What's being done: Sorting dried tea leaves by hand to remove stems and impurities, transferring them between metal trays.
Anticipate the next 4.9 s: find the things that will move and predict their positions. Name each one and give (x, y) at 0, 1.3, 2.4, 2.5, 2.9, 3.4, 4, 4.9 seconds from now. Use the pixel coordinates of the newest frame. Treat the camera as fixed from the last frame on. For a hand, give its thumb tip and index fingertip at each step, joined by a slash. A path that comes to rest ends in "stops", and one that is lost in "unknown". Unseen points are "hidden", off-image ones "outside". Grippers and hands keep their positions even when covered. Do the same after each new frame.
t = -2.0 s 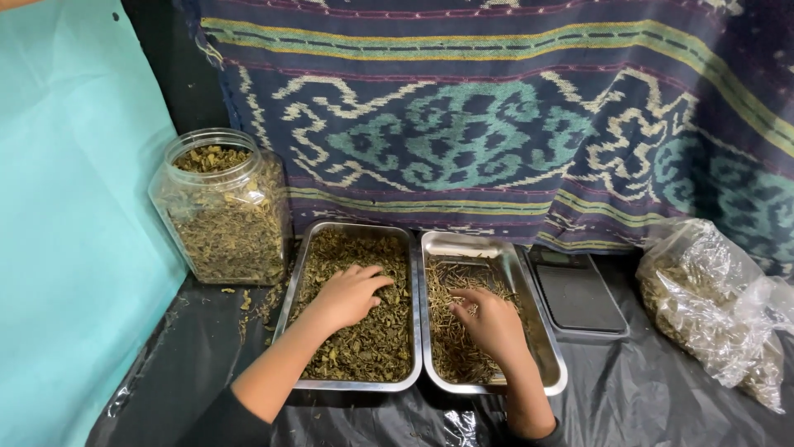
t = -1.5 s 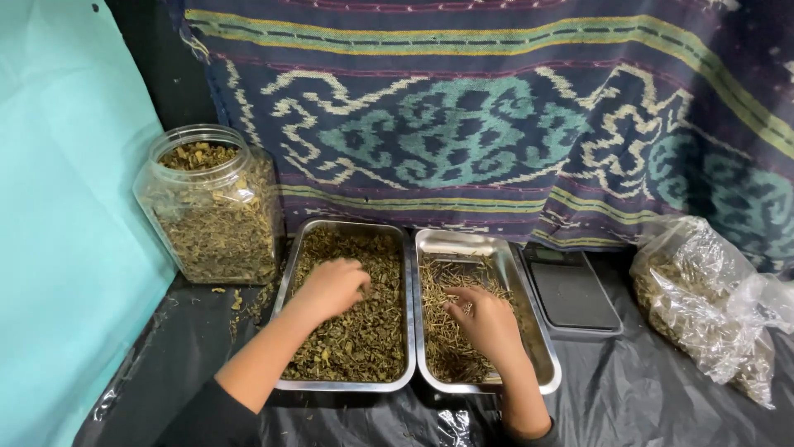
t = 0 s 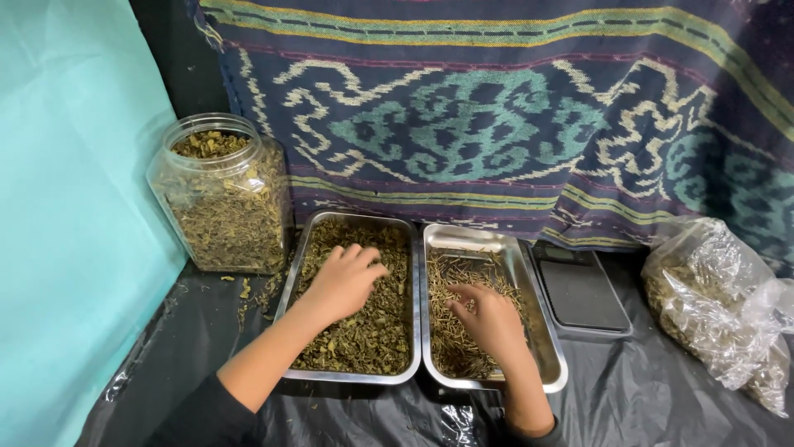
thin dried tea stem: hidden hidden hidden hidden hidden (400, 304) (464, 287) hidden
left hand: (365, 291)/(384, 280) (373, 285)/(379, 282) (363, 281)/(366, 278) (362, 289)/(364, 285) (364, 289)/(363, 290) (393, 304)/(397, 302) (364, 280)/(378, 275) (366, 292)/(380, 283)
right hand: (449, 305)/(445, 293) (445, 305)/(442, 293) (463, 286)/(468, 285) (482, 285)/(489, 278) (477, 286)/(486, 266) (404, 316)/(406, 305) (458, 291)/(460, 294) (469, 295)/(466, 293)

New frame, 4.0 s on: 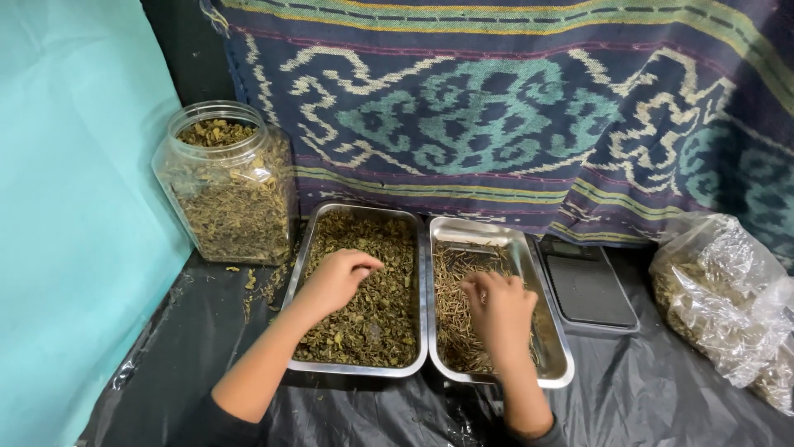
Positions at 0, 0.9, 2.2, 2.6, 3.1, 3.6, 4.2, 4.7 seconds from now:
left hand: (369, 272)/(382, 268) (370, 285)/(385, 275) (391, 304)/(390, 306) (396, 307)/(396, 305) (377, 296)/(375, 299) (392, 286)/(393, 287) (368, 298)/(375, 300) (364, 299)/(357, 302)
right hand: (462, 285)/(465, 287) (473, 288)/(470, 286) (434, 298)/(432, 293) (419, 306)/(422, 306) (480, 281)/(498, 249) (445, 292)/(447, 270) (455, 284)/(454, 276) (458, 281)/(458, 273)

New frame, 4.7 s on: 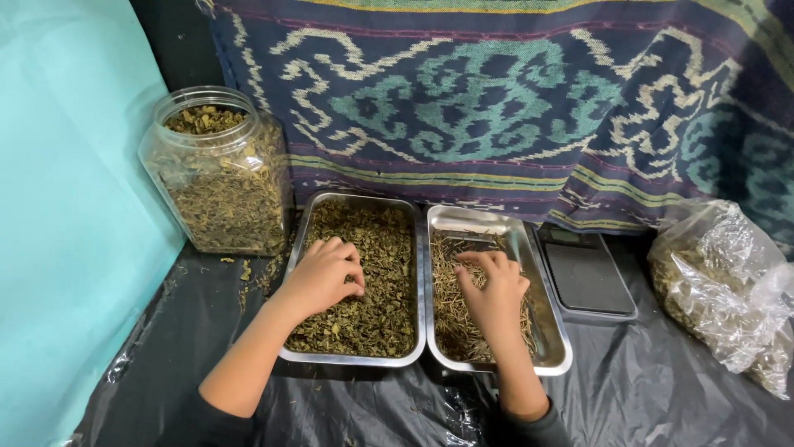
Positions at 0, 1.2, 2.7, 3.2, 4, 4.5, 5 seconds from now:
thin dried tea stem: hidden hidden hidden hidden (390, 234) (407, 286) (466, 263)
left hand: (361, 289)/(355, 292) (351, 256)/(361, 248) (342, 276)/(381, 293) (363, 246)/(377, 245) (388, 235)/(388, 238) (408, 293)/(416, 270) (383, 253)/(387, 255)
right hand: (457, 269)/(456, 262) (456, 273)/(458, 276) (467, 271)/(475, 255) (465, 270)/(472, 255) (463, 272)/(467, 257) (409, 294)/(407, 284) (466, 271)/(463, 259)

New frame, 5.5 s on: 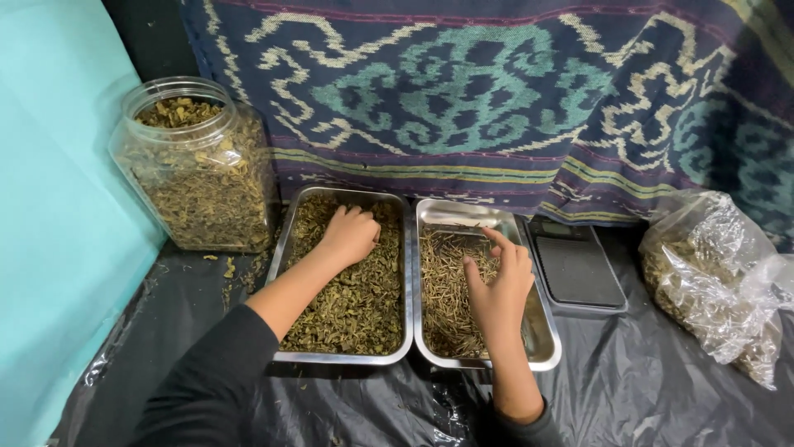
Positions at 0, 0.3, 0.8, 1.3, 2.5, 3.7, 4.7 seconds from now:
thin dried tea stem: hidden (381, 249) (399, 285) hidden hidden hidden hidden
left hand: (373, 243)/(370, 243) (378, 249)/(375, 251) (395, 289)/(395, 282) (337, 304)/(343, 276) (352, 305)/(360, 304) (376, 242)/(372, 246) (360, 241)/(363, 239)
right hand: (467, 261)/(484, 232) (458, 263)/(469, 239) (405, 290)/(404, 285) (480, 267)/(484, 255) (478, 258)/(479, 254) (471, 262)/(471, 256) (469, 262)/(469, 255)

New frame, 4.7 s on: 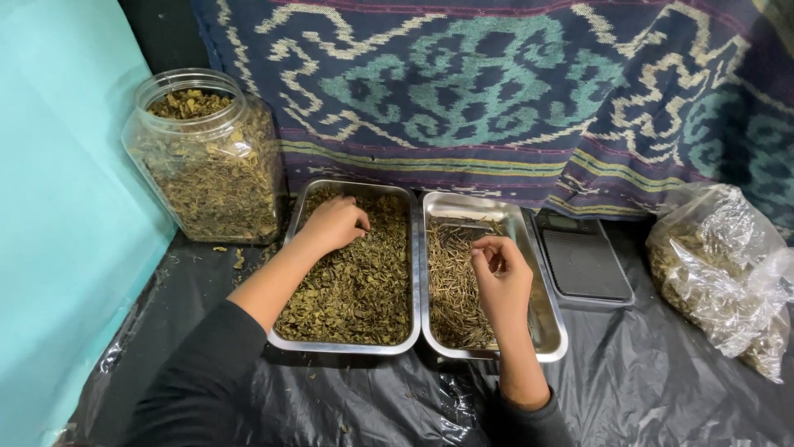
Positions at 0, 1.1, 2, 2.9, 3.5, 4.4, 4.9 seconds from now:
thin dried tea stem: hidden hidden hidden (379, 259) (406, 275) hidden hidden
left hand: (365, 233)/(368, 231) (360, 260)/(371, 249) (342, 250)/(355, 253) (376, 258)/(375, 262) (405, 274)/(405, 279) (347, 269)/(361, 245) (368, 255)/(368, 257)
right hand: (474, 253)/(474, 246) (467, 254)/(465, 248) (467, 253)/(466, 246) (458, 257)/(456, 251) (404, 277)/(409, 272) (463, 248)/(472, 242) (461, 248)/(466, 242)

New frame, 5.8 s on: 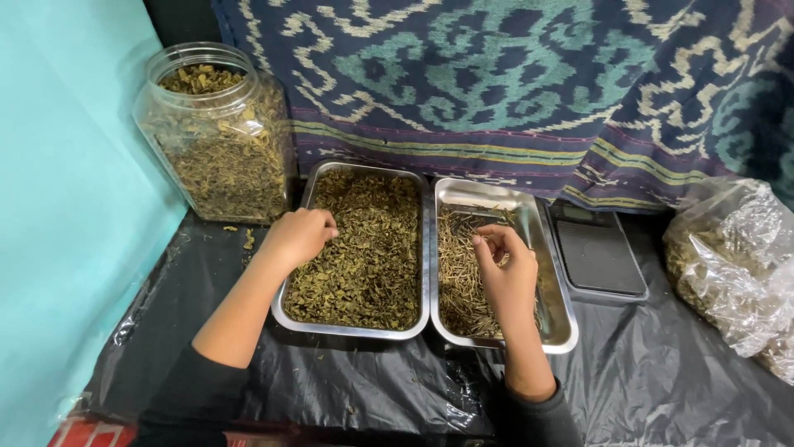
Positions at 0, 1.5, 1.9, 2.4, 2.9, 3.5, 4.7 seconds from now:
thin dried tea stem: hidden hidden hidden (409, 256) (428, 258) hidden hidden
left hand: (338, 234)/(334, 235) (361, 246)/(362, 245) (403, 258)/(403, 256) (409, 253)/(400, 253) (423, 254)/(416, 257) (406, 257)/(403, 256) (383, 278)/(388, 270)
right hand: (475, 242)/(477, 234) (467, 243)/(465, 239) (468, 244)/(466, 239) (457, 248)/(455, 243) (431, 260)/(436, 260) (467, 244)/(474, 234) (516, 238)/(536, 216)

